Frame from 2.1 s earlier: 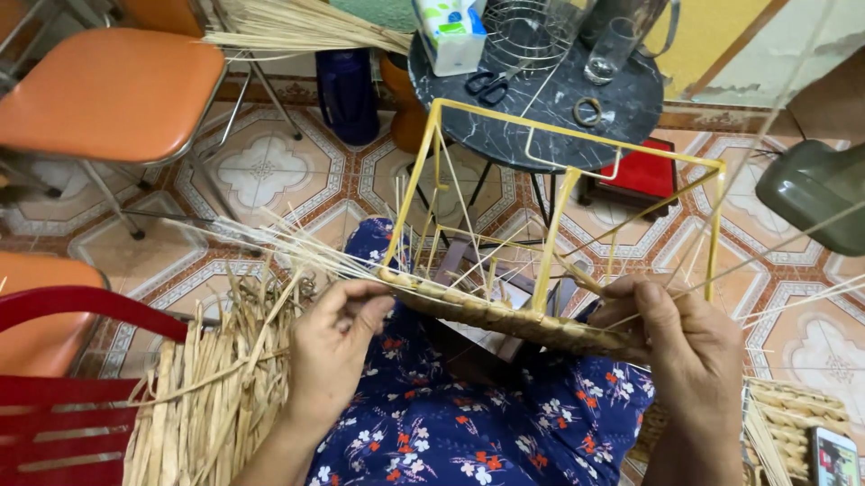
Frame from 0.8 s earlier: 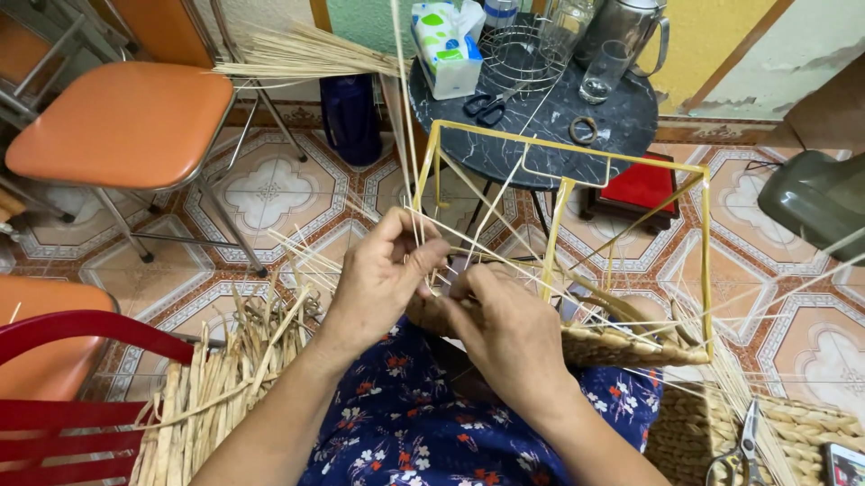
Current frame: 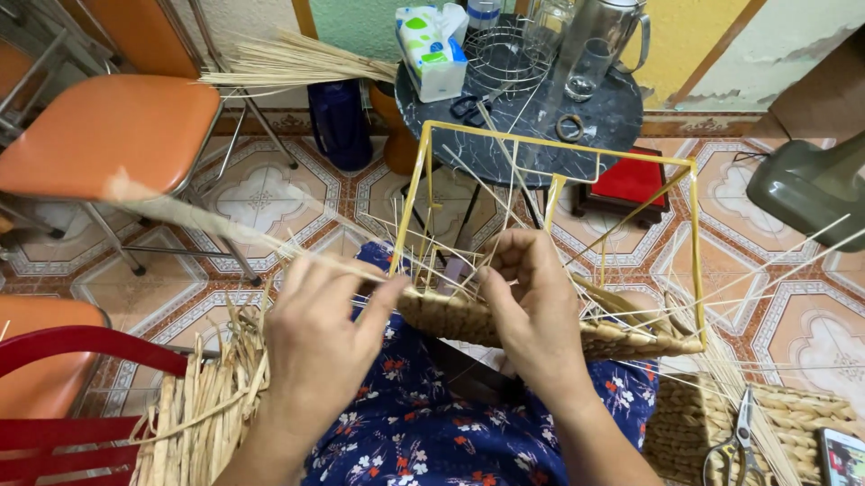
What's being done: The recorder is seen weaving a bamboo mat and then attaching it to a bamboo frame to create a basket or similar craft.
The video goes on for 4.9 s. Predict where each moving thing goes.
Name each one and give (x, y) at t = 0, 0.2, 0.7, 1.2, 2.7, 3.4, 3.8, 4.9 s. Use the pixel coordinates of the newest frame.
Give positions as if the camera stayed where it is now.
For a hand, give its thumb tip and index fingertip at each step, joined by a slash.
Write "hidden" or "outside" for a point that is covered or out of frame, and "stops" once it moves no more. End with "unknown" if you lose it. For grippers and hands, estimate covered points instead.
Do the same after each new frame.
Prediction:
partly woven basket with yellow rectangular frame: (547, 254) (553, 256) (551, 251) (525, 256) (515, 254) (537, 251) (522, 243) (452, 131)
left hand: (405, 281)/(376, 273) (445, 283)/(424, 264) (484, 267)/(501, 236) (488, 231)/(497, 253) (468, 253)/(459, 255) (474, 189)/(456, 184) (308, 284)/(320, 272) (179, 169)/(126, 122)
right hand: (483, 268)/(494, 249) (472, 282)/(480, 240) (531, 230)/(549, 174) (862, 252)/(844, 240) (606, 246)/(597, 203) (625, 213)/(643, 167) (421, 290)/(423, 247) outside/(862, 173)

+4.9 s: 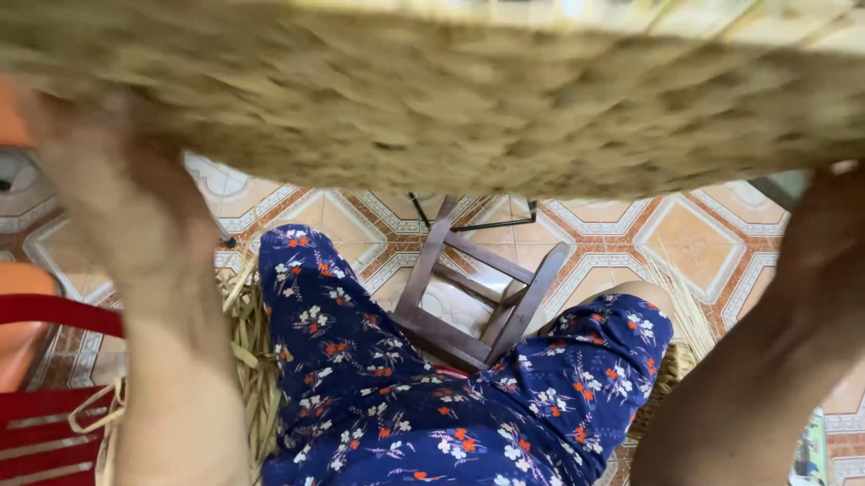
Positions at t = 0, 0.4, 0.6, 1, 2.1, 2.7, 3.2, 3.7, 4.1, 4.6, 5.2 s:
partly woven basket with yellow rectangular frame: (459, 81) (532, 160) (536, 224) (488, 245) (504, 244) (504, 247) (499, 247) stops
left hand: (136, 111)/(65, 49) (320, 211)/(321, 191) (359, 259)/(365, 241) (349, 279)/(341, 258) (374, 222)/(371, 228) (388, 205)/(383, 203) (383, 206)/(378, 207) (388, 204)/(383, 207) (388, 206)/(388, 204) (370, 269)/(380, 259) (375, 249)/(375, 246)
right hand: outside (770, 290)/(741, 282) (714, 324)/(693, 325) (626, 321)/(627, 310) (637, 319)/(635, 306) (430, 351)/(436, 290) (395, 232)/(402, 244) (397, 227)/(400, 239) (379, 247)/(383, 245) (377, 256)/(386, 259) (377, 232)/(385, 241)

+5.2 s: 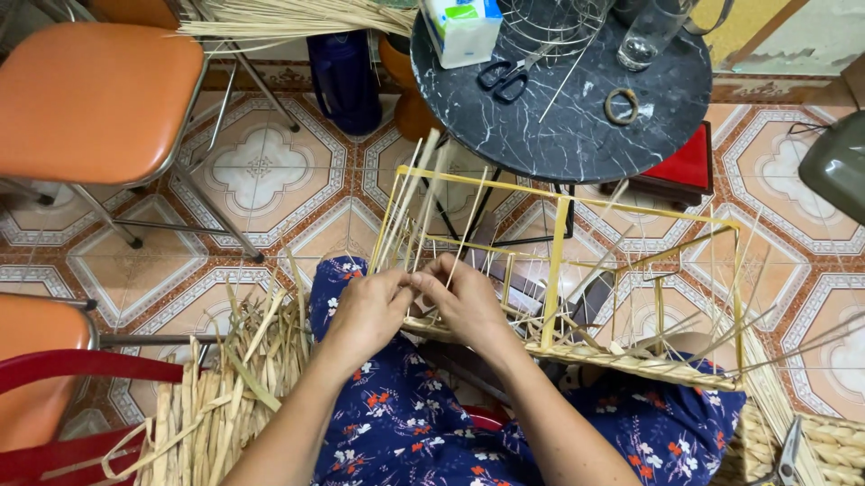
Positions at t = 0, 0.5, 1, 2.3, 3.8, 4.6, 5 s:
left hand: (413, 292)/(411, 286) (434, 326)/(425, 312) (443, 325)/(433, 321) (444, 291)/(439, 285) (464, 294)/(458, 296) (462, 342)/(458, 332) (467, 334)/(456, 329)
right hand: (415, 277)/(423, 283) (423, 260)/(431, 287) (447, 303)/(440, 312) (489, 254)/(483, 236) (461, 322)/(472, 314) (465, 335)/(465, 330) (477, 333)/(484, 323)

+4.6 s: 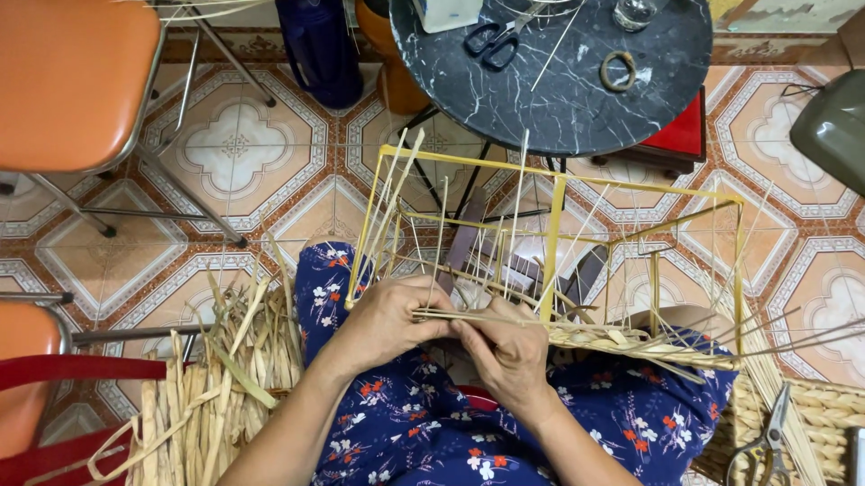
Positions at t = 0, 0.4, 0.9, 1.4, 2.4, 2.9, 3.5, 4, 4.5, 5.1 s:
left hand: (452, 329)/(448, 319) (457, 321)/(446, 316) (459, 315)/(450, 316) (463, 335)/(463, 323) (465, 300)/(457, 297) (470, 327)/(465, 318) (476, 328)/(463, 323) (463, 306)/(454, 299) (439, 239)/(435, 238) (585, 367)/(587, 318)
right hand: (455, 323)/(456, 318) (468, 321)/(475, 310) (474, 294)/(478, 297) (490, 317)/(490, 324) (493, 223)/(491, 239) (481, 225)/(482, 244) (497, 235)/(499, 246) (510, 300)/(535, 280) (515, 328)/(517, 282) (597, 342)/(613, 308)

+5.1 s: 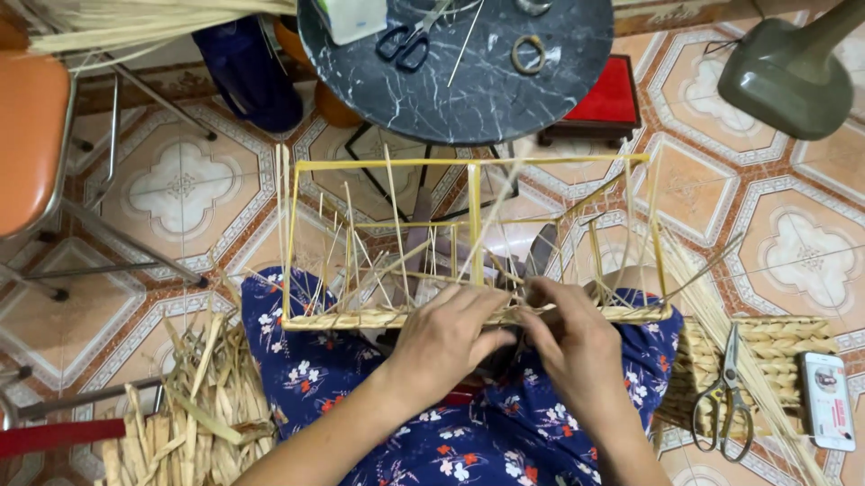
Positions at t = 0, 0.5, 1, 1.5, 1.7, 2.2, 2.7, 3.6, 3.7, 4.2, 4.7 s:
left hand: (510, 340)/(505, 294) (500, 289)/(486, 254) (499, 269)/(495, 245) (494, 340)/(496, 306) (494, 328)/(494, 317) (500, 326)/(493, 313) (520, 299)/(503, 261) (512, 282)/(496, 254) (510, 283)/(493, 264) (547, 316)/(543, 302) (535, 320)/(549, 313)
right hand: (526, 314)/(538, 280) (518, 268)/(520, 257) (502, 295)/(502, 274) (497, 323)/(503, 315) (497, 329)/(507, 326) (499, 320)/(504, 316) (523, 264)/(525, 244) (536, 243)/(526, 225) (530, 244)/(522, 227) (584, 254)/(567, 244) (583, 310)/(566, 296)

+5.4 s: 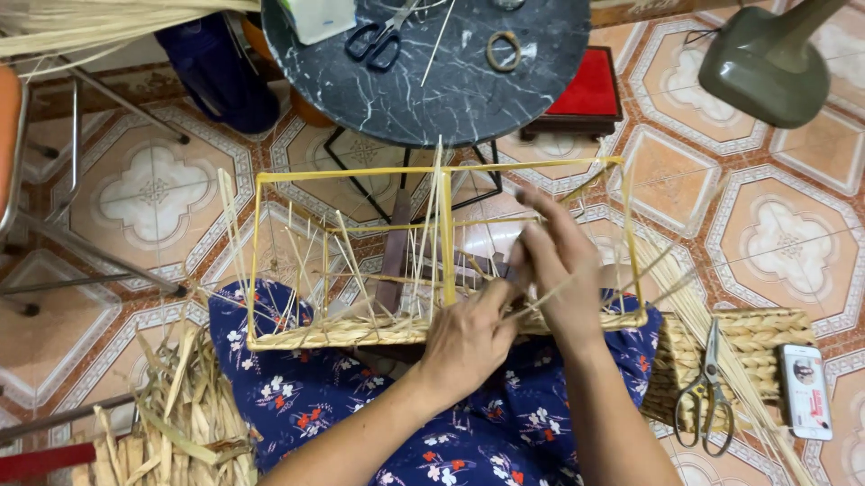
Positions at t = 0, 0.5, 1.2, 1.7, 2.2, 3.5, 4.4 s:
partly woven basket with yellow rectangular frame: (446, 261) (443, 261) (438, 264) (436, 267) (438, 254) (431, 263) (428, 259)
left hand: (511, 315)/(506, 303) (506, 312)/(505, 302) (511, 290)/(504, 283) (538, 338)/(519, 317) (544, 322)/(536, 316) (533, 299)/(527, 284) (550, 270)/(544, 269)
right hand: (529, 225)/(520, 194) (516, 209)/(518, 177) (532, 287)/(532, 275) (533, 272)/(534, 261) (570, 300)/(560, 294) (554, 261)/(564, 243) (652, 302)/(658, 274)

